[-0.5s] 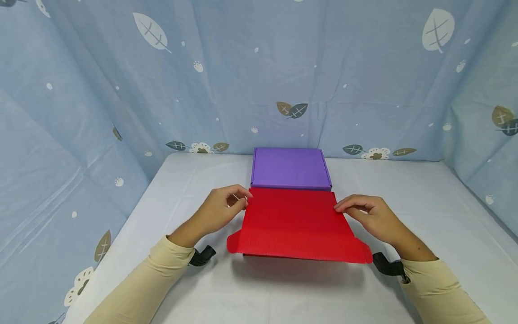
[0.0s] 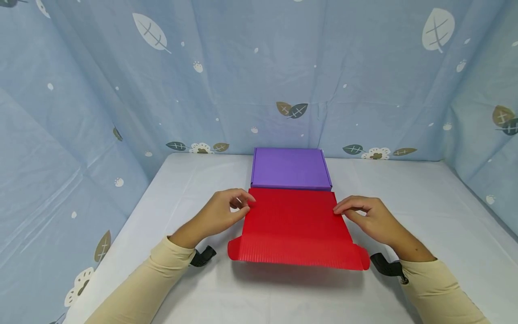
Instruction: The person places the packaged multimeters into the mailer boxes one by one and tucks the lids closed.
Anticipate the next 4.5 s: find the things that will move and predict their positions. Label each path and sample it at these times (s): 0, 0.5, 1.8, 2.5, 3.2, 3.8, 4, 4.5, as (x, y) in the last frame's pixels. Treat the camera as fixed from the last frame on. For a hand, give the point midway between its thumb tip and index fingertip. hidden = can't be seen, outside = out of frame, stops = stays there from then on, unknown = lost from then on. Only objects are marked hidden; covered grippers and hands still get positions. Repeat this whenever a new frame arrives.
left hand: (249, 208) (250, 212) (252, 217) (273, 255) (269, 262) (262, 262) stops
right hand: (339, 214) (336, 218) (316, 240) stops

